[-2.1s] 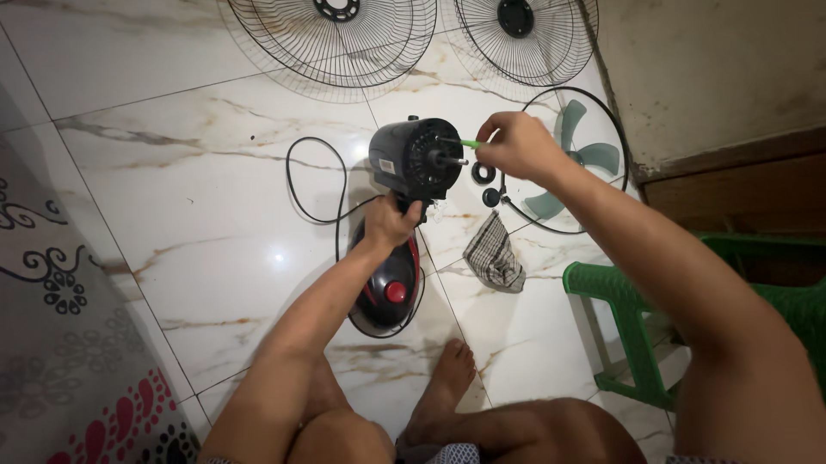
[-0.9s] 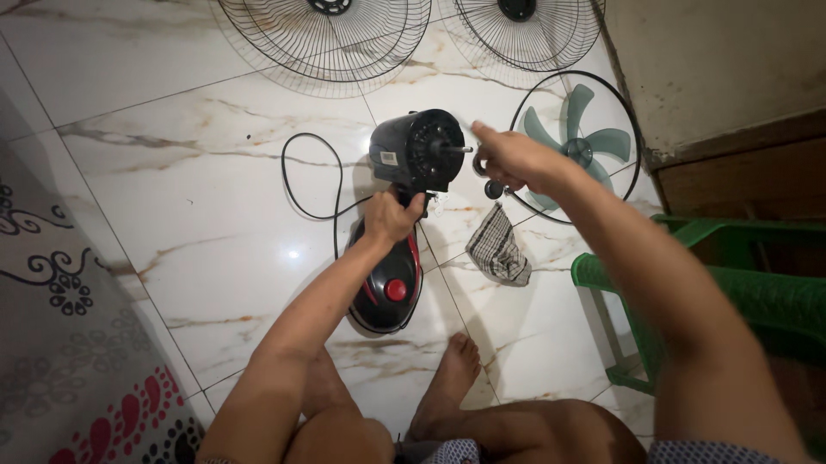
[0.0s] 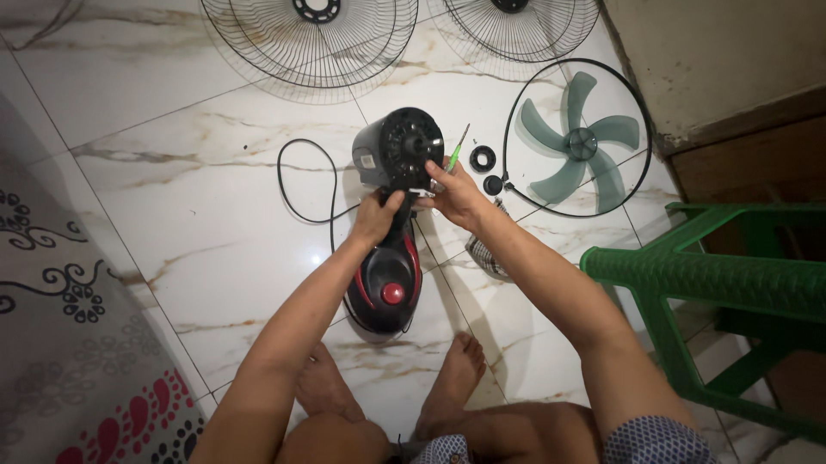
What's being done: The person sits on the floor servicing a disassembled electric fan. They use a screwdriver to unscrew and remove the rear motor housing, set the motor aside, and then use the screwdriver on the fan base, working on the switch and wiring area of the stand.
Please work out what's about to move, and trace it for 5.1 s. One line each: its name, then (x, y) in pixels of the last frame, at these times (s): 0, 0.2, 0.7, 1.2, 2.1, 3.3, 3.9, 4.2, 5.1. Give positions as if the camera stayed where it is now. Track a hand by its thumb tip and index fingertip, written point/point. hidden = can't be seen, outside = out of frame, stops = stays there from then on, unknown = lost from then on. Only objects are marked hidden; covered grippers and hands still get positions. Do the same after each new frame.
green-handled screwdriver: (456, 156) (460, 159) (484, 139) (451, 137) (443, 132) (453, 134) (458, 141) (457, 137) (462, 198)
left hand: (406, 188)/(400, 186) (409, 187)/(408, 191) (408, 203)/(396, 195) (407, 190)/(391, 195) (411, 194)/(394, 195) (416, 198)/(394, 205) (415, 196)/(392, 207) (416, 198)/(393, 213) (413, 194)/(393, 206)
right hand: (420, 153)/(415, 144) (425, 156)/(422, 150) (483, 138)/(476, 148) (465, 148)/(465, 137) (471, 145)/(452, 130) (452, 127)/(464, 131) (465, 152)/(469, 141) (462, 138)/(469, 134) (462, 199)/(466, 202)

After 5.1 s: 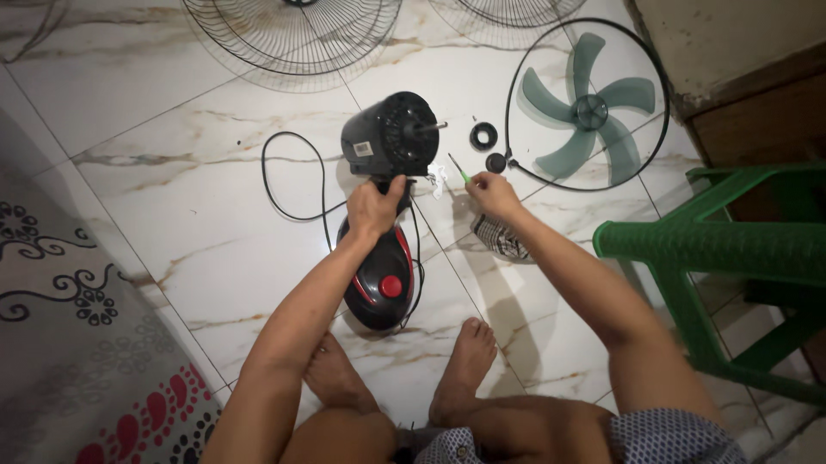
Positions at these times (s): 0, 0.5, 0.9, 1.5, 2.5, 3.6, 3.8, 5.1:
black and red fan body with motor and cord: (383, 204) (388, 202) (386, 201) (384, 200) (379, 193) (371, 167) (374, 167) (368, 183)
green-handled screwdriver: (465, 177) (459, 194) (461, 204) stops
small dark screw: (474, 119) (474, 119) (474, 119) (474, 119) (474, 119) (482, 102) (482, 100) (374, 86)
left hand: (404, 177)/(386, 191) (406, 172)/(390, 181) (403, 170)/(387, 183) (406, 171)/(391, 178) (404, 178)/(382, 170) (390, 153)/(366, 150) (389, 152)/(367, 151) (395, 173)/(371, 156)
right hand: (457, 178)/(462, 181) (445, 202)/(470, 185) (430, 152)/(458, 109) (384, 149)/(440, 105) (379, 152)/(432, 93) (476, 103)/(485, 99) (481, 98)/(483, 97) (387, 101)/(382, 84)

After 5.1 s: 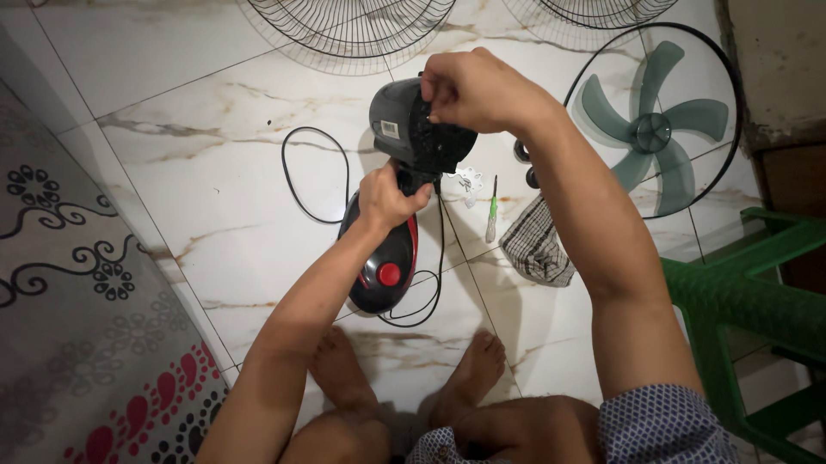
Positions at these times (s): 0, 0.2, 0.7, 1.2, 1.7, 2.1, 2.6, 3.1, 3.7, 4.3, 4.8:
green-handled screwdriver: (493, 210) (493, 210) (493, 210) (493, 210) (494, 205) (566, 101) (476, 108) (470, 106) (466, 101) (474, 104) (461, 104)
right hand: (436, 118)/(434, 99) (436, 118)/(432, 95) (436, 119)/(437, 66) (501, 90)/(500, 99) (483, 225)/(497, 225) (579, 136)/(578, 115) (476, 132)/(483, 126) (467, 127)/(477, 121) (470, 123)/(464, 107) (469, 131)/(490, 113) (457, 123)/(473, 109)

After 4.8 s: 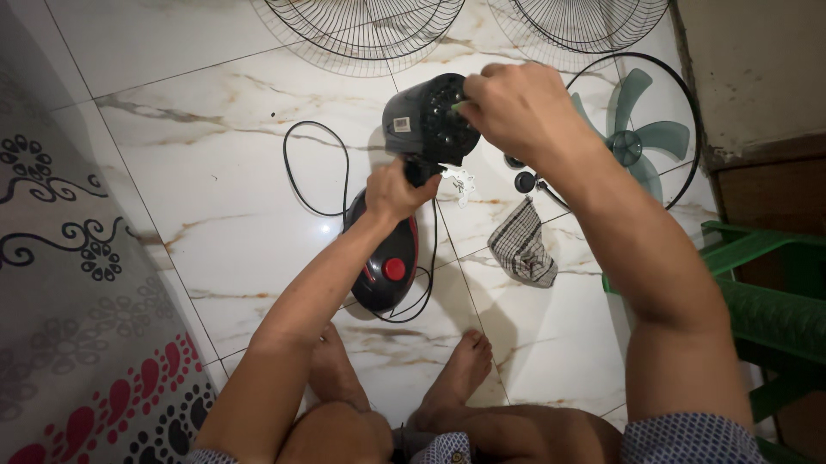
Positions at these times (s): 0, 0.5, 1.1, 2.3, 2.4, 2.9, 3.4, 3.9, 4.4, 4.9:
green-handled screwdriver: (460, 106) (457, 104) (461, 105) (467, 105) (464, 105) (475, 113) (479, 116) (481, 116) (469, 112) (478, 113)
left hand: (437, 178)/(413, 164) (440, 178)/(413, 162) (441, 179)/(415, 163) (444, 184)/(413, 171) (443, 183)/(414, 170) (451, 186)/(415, 176) stops
right hand: (467, 109)/(482, 97) (455, 108)/(476, 104) (465, 110)/(485, 104) (483, 106)/(480, 99) (493, 110)/(487, 105) (487, 111)/(501, 114) (507, 125)/(497, 115) (483, 114)/(492, 124) (499, 118)/(489, 111) (476, 109)/(486, 114)

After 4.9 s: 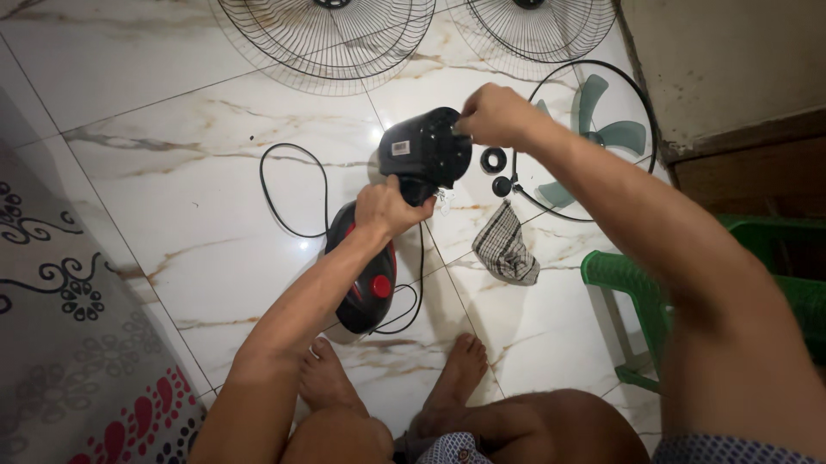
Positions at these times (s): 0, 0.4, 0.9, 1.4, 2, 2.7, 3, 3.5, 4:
green-handled screwdriver: (457, 130) (454, 129) (448, 128) (442, 125) (454, 132) (445, 132) (446, 134) (497, 155) (482, 224)
left hand: (431, 202)/(394, 193) (427, 200)/(392, 194) (429, 201)/(392, 193) (427, 199)/(390, 191) (428, 201)/(391, 196) (426, 196)/(390, 194) (426, 197)/(389, 197) (418, 197)/(384, 188) (409, 195)/(382, 185)
right hand: (454, 126)/(463, 129) (458, 130)/(461, 118) (464, 142)/(457, 136) (449, 131)/(448, 129) (459, 141)/(457, 128) (442, 127)/(449, 130) (450, 126)/(454, 135) (490, 163)/(493, 159) (468, 229)/(480, 220)

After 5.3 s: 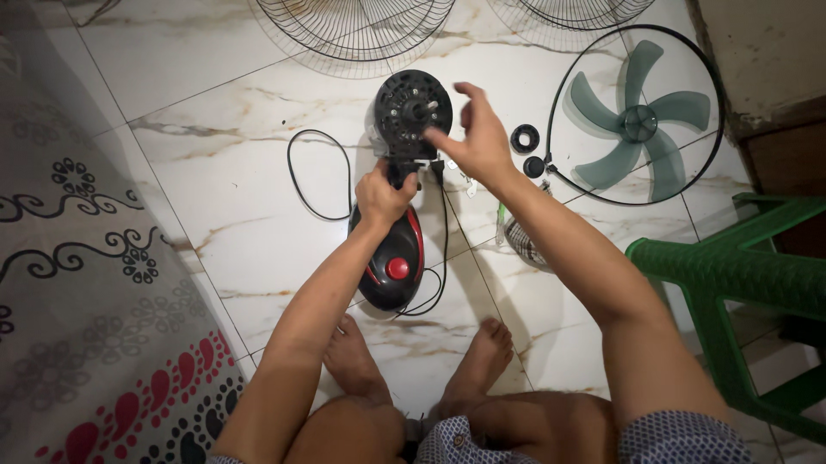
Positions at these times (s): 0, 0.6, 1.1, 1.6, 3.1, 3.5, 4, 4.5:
black and red fan body with motor and cord: (399, 188) (397, 187) (399, 152) (399, 152) (397, 154) stops
left hand: (419, 173)/(396, 165) (414, 169)/(395, 153) (415, 138)/(399, 115) (403, 123)/(395, 116) (417, 144)/(399, 125) (420, 149)/(402, 135) (384, 121)/(391, 112) (370, 124)/(389, 119)
right hand: (433, 134)/(459, 89) (416, 143)/(416, 115) (416, 114)/(420, 64) (416, 117)/(421, 67) (437, 125)/(438, 117) (444, 183)/(429, 201) (483, 167)/(415, 184) (454, 171)/(410, 177)

